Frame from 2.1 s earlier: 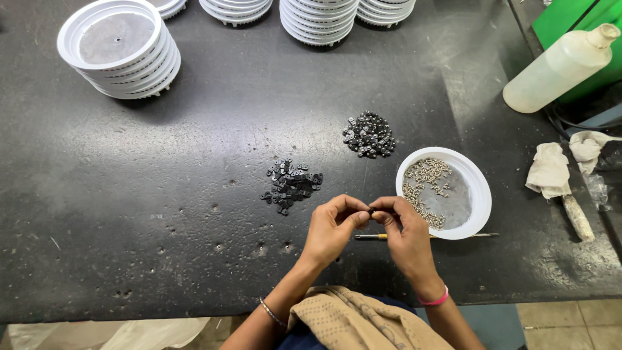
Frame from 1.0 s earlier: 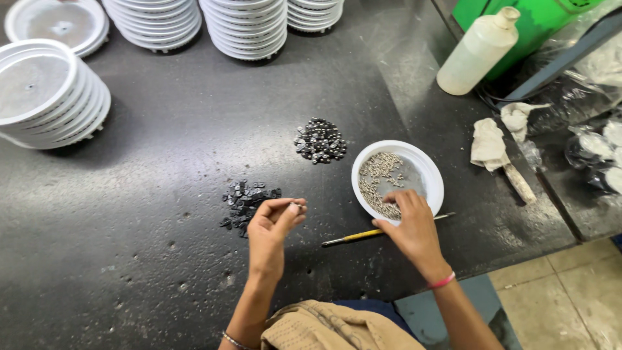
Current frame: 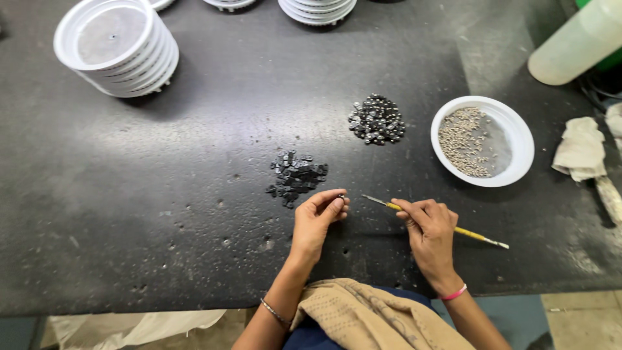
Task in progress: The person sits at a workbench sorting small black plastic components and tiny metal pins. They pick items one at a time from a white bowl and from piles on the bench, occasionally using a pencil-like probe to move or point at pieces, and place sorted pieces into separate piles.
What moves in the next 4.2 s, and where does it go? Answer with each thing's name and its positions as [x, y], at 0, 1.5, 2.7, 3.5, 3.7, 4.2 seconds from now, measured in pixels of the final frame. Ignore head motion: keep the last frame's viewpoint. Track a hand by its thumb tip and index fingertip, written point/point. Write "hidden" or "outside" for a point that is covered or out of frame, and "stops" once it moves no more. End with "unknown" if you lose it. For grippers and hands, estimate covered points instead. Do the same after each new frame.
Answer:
yellow pencil-like probe: [435, 222] [424, 222] stops
right hand: [401, 217]/[396, 203] [383, 213]/[381, 208] [388, 209]/[387, 201] [385, 212]/[386, 204] [388, 211]/[384, 207] [390, 210]/[387, 206]

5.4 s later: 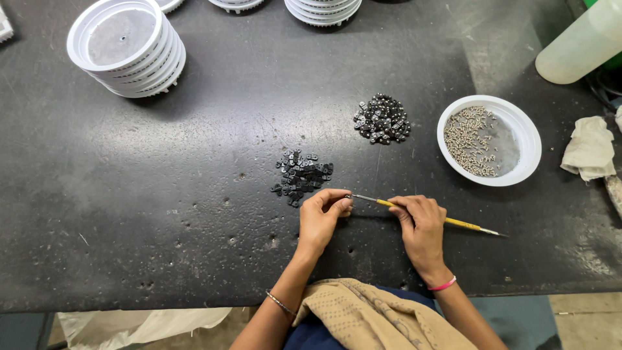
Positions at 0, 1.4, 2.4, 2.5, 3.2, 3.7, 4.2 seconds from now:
yellow pencil-like probe: [429, 215] [428, 215] [457, 222] [457, 220] [445, 219] [419, 225] [422, 226]
small black plastic component: [348, 196] [350, 201] [338, 192] [343, 183] hidden hidden hidden
left hand: [347, 199]/[349, 193] [349, 203]/[350, 197] [335, 192]/[343, 185] [339, 182]/[348, 175] [280, 148]/[278, 137] [330, 190]/[325, 167] [302, 162]/[302, 151]

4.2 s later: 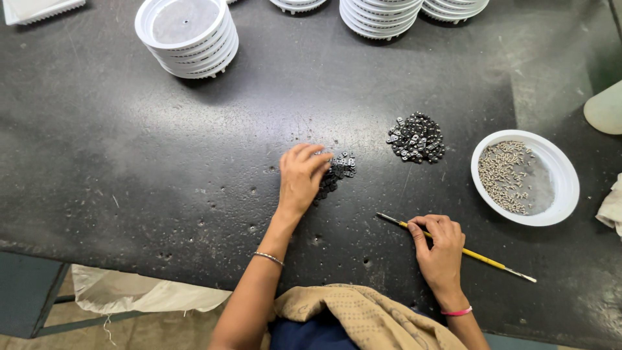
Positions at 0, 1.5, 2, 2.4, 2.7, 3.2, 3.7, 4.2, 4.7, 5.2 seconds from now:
yellow pencil-like probe: [456, 248] [451, 200] stops
small black plastic component: hidden [359, 164] [386, 187] [388, 185] [392, 185] [393, 205] [393, 213] [392, 214] [380, 200] [384, 195]
left hand: [329, 165]/[332, 155] [359, 169]/[358, 163] [382, 189]/[384, 184] [384, 187]/[389, 179] [387, 188]/[392, 181] [388, 209]/[388, 205] [386, 216]/[389, 211] [385, 215]/[388, 211] [376, 199]/[373, 196] [381, 197]/[383, 191]
right hand: [411, 226]/[413, 222] [484, 209]/[487, 208] [526, 184]/[529, 179] [521, 181]/[524, 177] [521, 178]/[526, 177] [405, 210]/[407, 208] [399, 214]/[403, 211] [399, 216]/[396, 212] [530, 182]/[534, 175] [514, 181]/[518, 175]

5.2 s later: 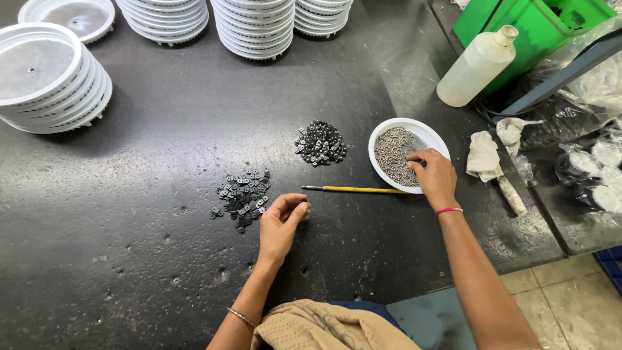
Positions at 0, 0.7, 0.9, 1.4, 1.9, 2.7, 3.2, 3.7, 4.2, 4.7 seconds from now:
small black plastic component: [306, 202] [307, 203] [310, 202] [316, 210] [320, 214] hidden hidden hidden hidden hidden
left hand: [303, 205]/[305, 199] [305, 208]/[306, 199] [308, 207]/[308, 200] [314, 215]/[311, 210] [316, 219]/[314, 214] [301, 202]/[298, 194] [242, 188]/[240, 183] [246, 180]/[244, 175] [259, 173]/[256, 172] [318, 204]/[316, 198]
right hand: [406, 160]/[407, 155] [402, 161]/[402, 159] [389, 160]/[391, 157] [323, 212]/[324, 209] [326, 213]/[328, 207] [342, 144]/[346, 135] [347, 203]/[345, 198] [343, 203]/[344, 198] [342, 203]/[341, 200] [426, 157]/[426, 150]

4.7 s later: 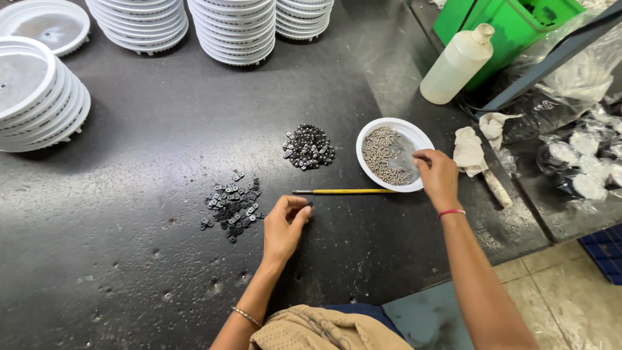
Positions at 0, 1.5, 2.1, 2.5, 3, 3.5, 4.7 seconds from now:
right hand: [412, 155]/[412, 148] [404, 161]/[404, 158] [322, 209]/[321, 204] [320, 211]/[320, 208] [320, 213]/[319, 211] [376, 169]/[375, 162] [329, 201]/[329, 198]

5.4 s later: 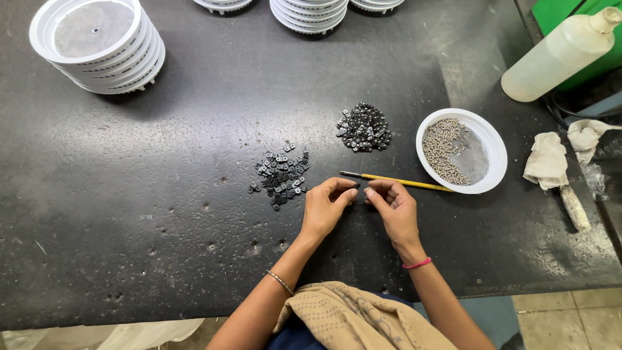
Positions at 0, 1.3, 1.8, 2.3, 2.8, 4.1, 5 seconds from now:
yellow pencil-like probe: [403, 182] [403, 182] [403, 182] [403, 182] [397, 182] [404, 195] [404, 196]
small black plastic component: [357, 186] [362, 197] [360, 195] [350, 189] [307, 188] [323, 196] hidden
left hand: [353, 191]/[352, 186] [356, 200]/[356, 195] [352, 197]/[355, 193] [345, 194]/[342, 192] [312, 195]/[305, 178] [324, 200]/[322, 193] unknown
right hand: [370, 192]/[371, 185] [366, 197]/[363, 193] [363, 194]/[363, 191] [354, 189]/[354, 186] [361, 179]/[362, 173] [363, 200]/[362, 190] [356, 201]/[355, 192]

